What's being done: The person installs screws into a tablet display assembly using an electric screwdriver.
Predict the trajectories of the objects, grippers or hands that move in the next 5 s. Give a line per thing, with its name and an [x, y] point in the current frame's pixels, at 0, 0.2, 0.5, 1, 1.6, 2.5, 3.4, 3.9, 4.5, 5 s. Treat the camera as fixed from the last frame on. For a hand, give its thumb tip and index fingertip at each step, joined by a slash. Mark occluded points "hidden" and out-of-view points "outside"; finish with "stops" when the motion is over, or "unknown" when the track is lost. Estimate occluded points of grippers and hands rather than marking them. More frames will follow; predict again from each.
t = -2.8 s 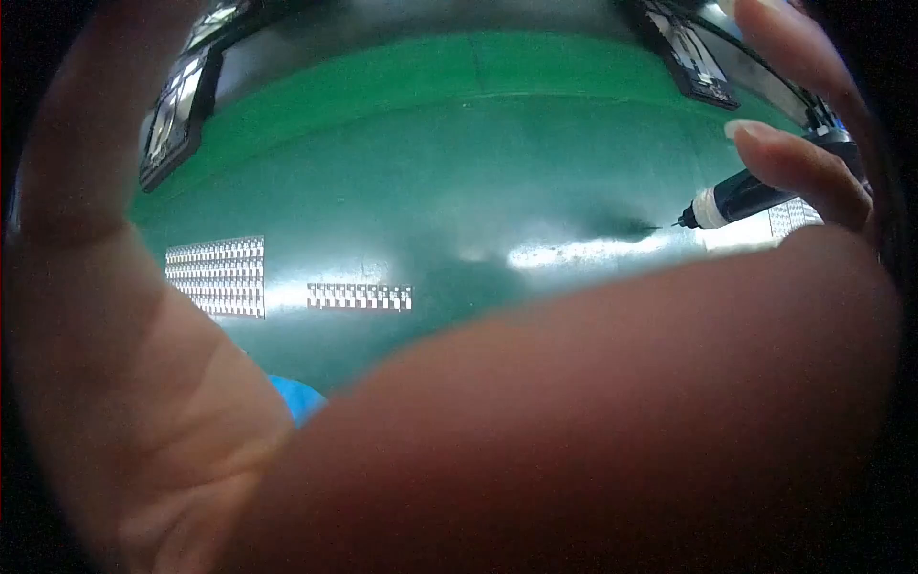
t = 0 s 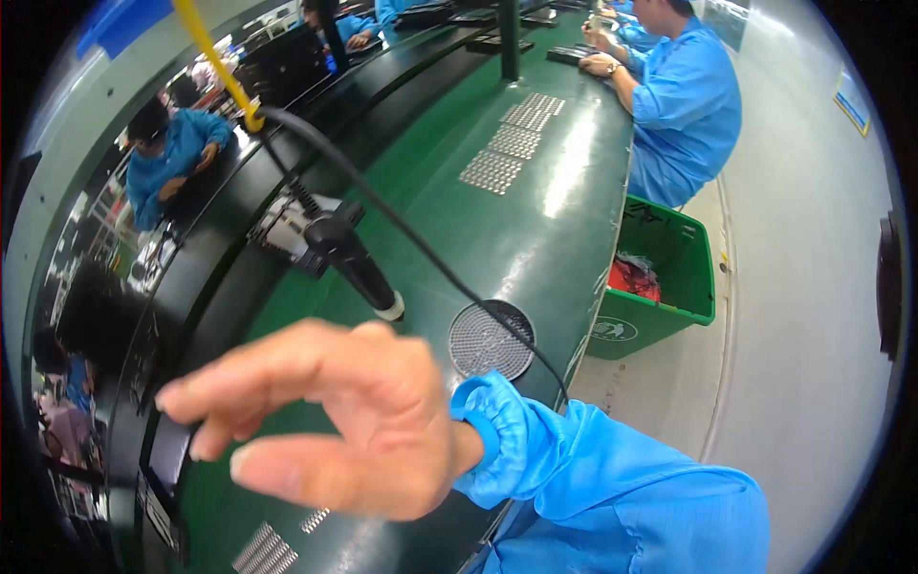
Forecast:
black electric screwdriver: [351, 261] [351, 261] [351, 261] [356, 257] [328, 395] [327, 389] [395, 299] [376, 296] [352, 312] [339, 324]
tablet display assembly: [291, 230] [291, 230] [291, 230] [291, 230] [291, 230] [262, 258] [383, 420] stops
narrow strip of metal clips: [316, 518] [316, 518] [316, 518] [316, 518] [316, 518] [316, 518] [316, 518] [329, 511] [332, 515] [332, 504]
right hand: [247, 462]/[201, 388] [295, 405]/[279, 331] [344, 294]/[393, 215] [341, 311]/[356, 278] [347, 417]/[321, 364] [350, 410]/[331, 364] [374, 342]/[368, 300] [363, 350]/[369, 321] [348, 359]/[367, 329] [341, 384]/[350, 336]

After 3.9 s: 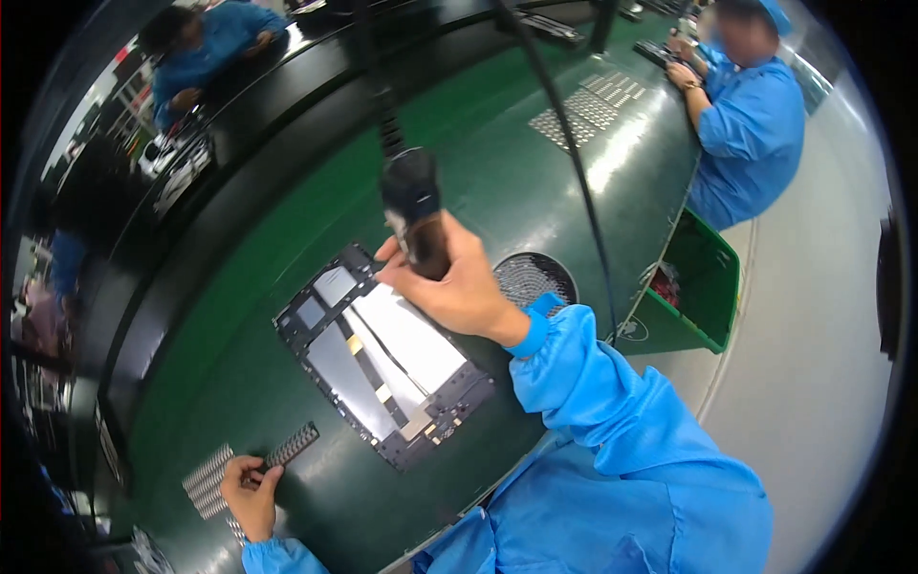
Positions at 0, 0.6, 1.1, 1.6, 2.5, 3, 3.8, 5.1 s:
black electric screwdriver: [416, 212] [403, 215] [401, 225] [558, 143] [529, 181] [530, 183] [525, 196] [226, 435]
tablet display assembly: [382, 354] [382, 354] [382, 354] [382, 354] [382, 354] [382, 354] [382, 354] [431, 376]
left hand: [276, 474]/[260, 465] [281, 475]/[272, 466] [287, 467]/[279, 460] [355, 408]/[349, 401] [399, 396]/[392, 391] [367, 405]/[358, 397] [315, 368]/[313, 367] [367, 373]/[324, 317]
right hand: [383, 272]/[398, 240] [365, 278]/[396, 247] [350, 306]/[374, 251] [455, 212]/[471, 185] [468, 218]/[485, 185] [478, 215]/[492, 182] [489, 211]/[502, 172] [293, 383]/[281, 336]

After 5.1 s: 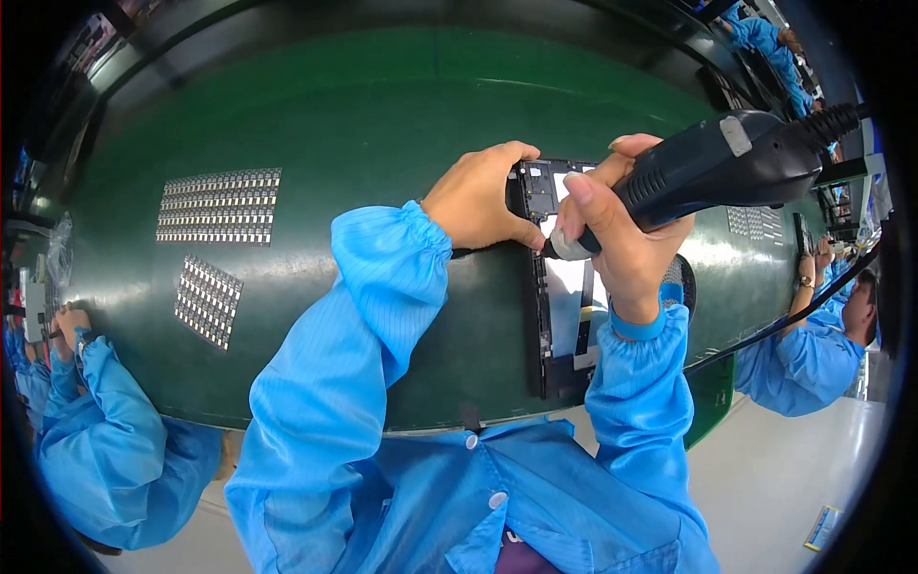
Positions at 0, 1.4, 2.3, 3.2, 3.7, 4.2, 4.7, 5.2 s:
black electric screwdriver: [696, 172] [771, 248] [795, 257] [779, 229] [777, 228] [706, 155] [694, 139] [687, 163]
left hand: [532, 230]/[533, 153] [520, 241]/[513, 156] [524, 233]/[532, 161] [572, 265]/[576, 252] [568, 265]/[572, 246] [521, 192]/[508, 157] [526, 195]/[513, 160] [518, 189]/[511, 155]
right hand: [575, 178]/[608, 137] [718, 220]/[737, 217] [742, 220]/[762, 211] [680, 201]/[709, 170] [672, 199]/[700, 172] [566, 166]/[603, 123] [559, 157]/[594, 114] [542, 176]/[585, 132]

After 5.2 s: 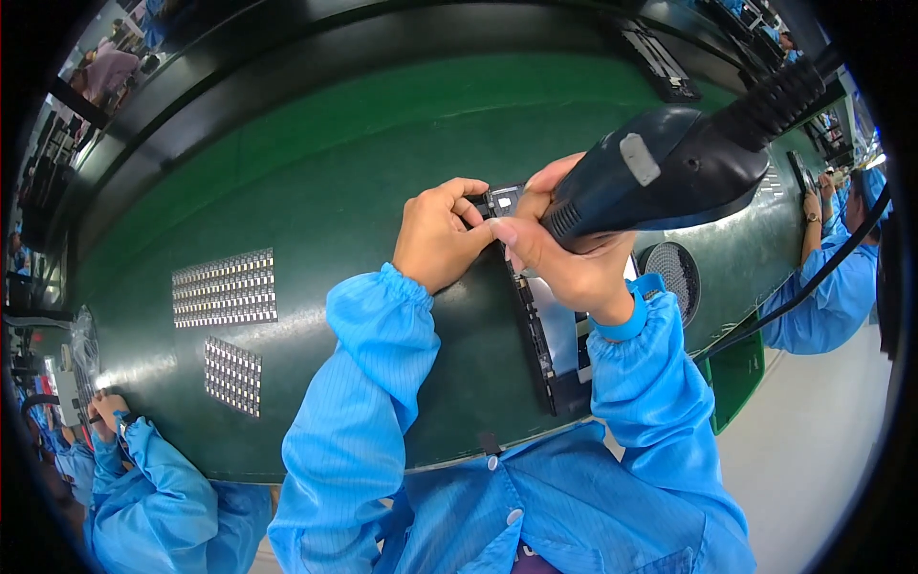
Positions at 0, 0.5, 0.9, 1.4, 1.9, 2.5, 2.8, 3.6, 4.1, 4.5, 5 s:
black electric screwdriver: [645, 175] [567, 172] [581, 168] [729, 206] [734, 220] [684, 192] [672, 209] [624, 178] [632, 177] [673, 203] [610, 251]
tablet display assembly: [562, 301] [581, 271] [577, 290] [557, 279] [391, 76] [355, 67] stops
left hand: [496, 224]/[484, 191] [458, 218]/[462, 221] [463, 215]/[451, 216] [575, 432]/[593, 411] [395, 149]/[403, 118] [414, 340]/[368, 265] [399, 337]/[364, 266] [388, 312]/[359, 259] [413, 310]/[374, 245] [431, 311]/[390, 244] [572, 194]/[554, 137]
right hand: [500, 226]/[532, 173] [562, 224]/[529, 193] [602, 213]/[539, 195] [803, 261]/[716, 140] [713, 249]/[675, 169] [605, 220]/[641, 150] [577, 227]/[612, 182] [580, 190]/[607, 175] [589, 193]/[616, 170] [609, 229]/[625, 175] [579, 286]/[585, 232]

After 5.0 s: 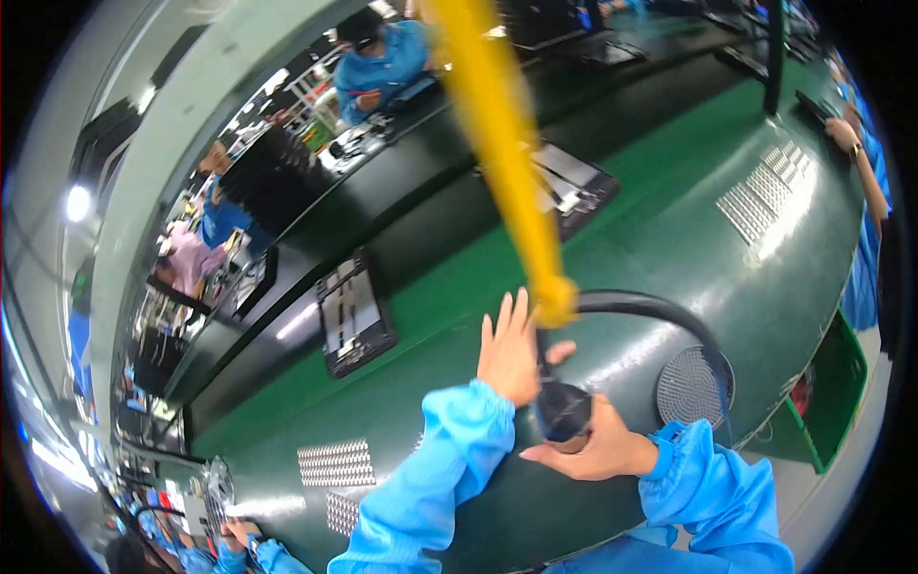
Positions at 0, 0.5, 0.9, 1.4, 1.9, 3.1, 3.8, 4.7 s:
black electric screwdriver: [564, 416] [534, 422] [553, 404] [677, 315] [655, 332] [651, 354] [707, 300] [698, 286]
tablet display assembly: [565, 187] [547, 176] [520, 215] [527, 423] stops
narrow strip of metal clips: [417, 452] [417, 452] [417, 452] [417, 452] [418, 464] [435, 474] stops
left hand: [563, 348]/[533, 301] [544, 231]/[547, 188] [501, 280]/[512, 237] [535, 511]/[516, 477] [419, 488]/[398, 481] [420, 488]/[414, 485] [524, 471]/[517, 471] [522, 465]/[516, 464]
right hand: [529, 456]/[536, 408] [537, 448]/[540, 400] [533, 443]/[547, 407] [604, 356]/[624, 313] [593, 362]/[615, 324] [572, 386]/[601, 325] [622, 330]/[649, 287] [610, 324]/[641, 288]

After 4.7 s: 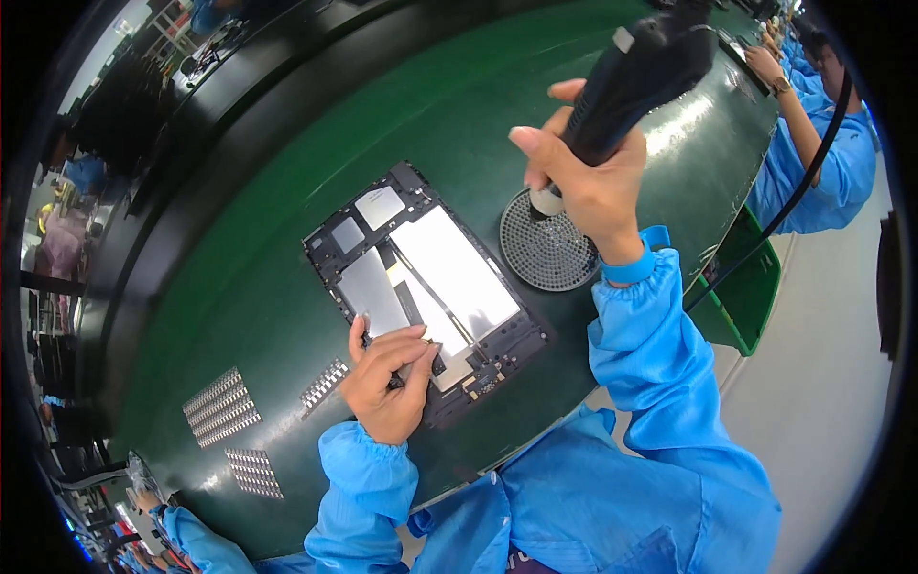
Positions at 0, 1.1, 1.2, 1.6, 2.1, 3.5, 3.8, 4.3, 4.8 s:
black electric screwdriver: [624, 93] [591, 111] [613, 111] [609, 110] [594, 143] [316, 189] [344, 136] [620, 101] [596, 97]
tablet display assembly: [423, 293] [423, 293] [423, 293] [423, 293] [423, 293] [444, 303] [417, 322] [422, 296] [424, 293]
left hand: [428, 350]/[421, 349] [325, 357]/[318, 348] [330, 349]/[323, 339] [349, 304]/[346, 300] [361, 298]/[348, 285] [364, 279]/[328, 216] [348, 297]/[316, 234] [345, 303]/[308, 234] [346, 302]/[308, 233]
right hand: [516, 136]/[549, 100] [502, 154]/[527, 115] [518, 150]/[540, 112] [518, 144]/[539, 104] [489, 158]/[517, 78] [280, 292]/[271, 246] [291, 275]/[296, 200] [522, 134]/[548, 103] [505, 139]/[529, 109]

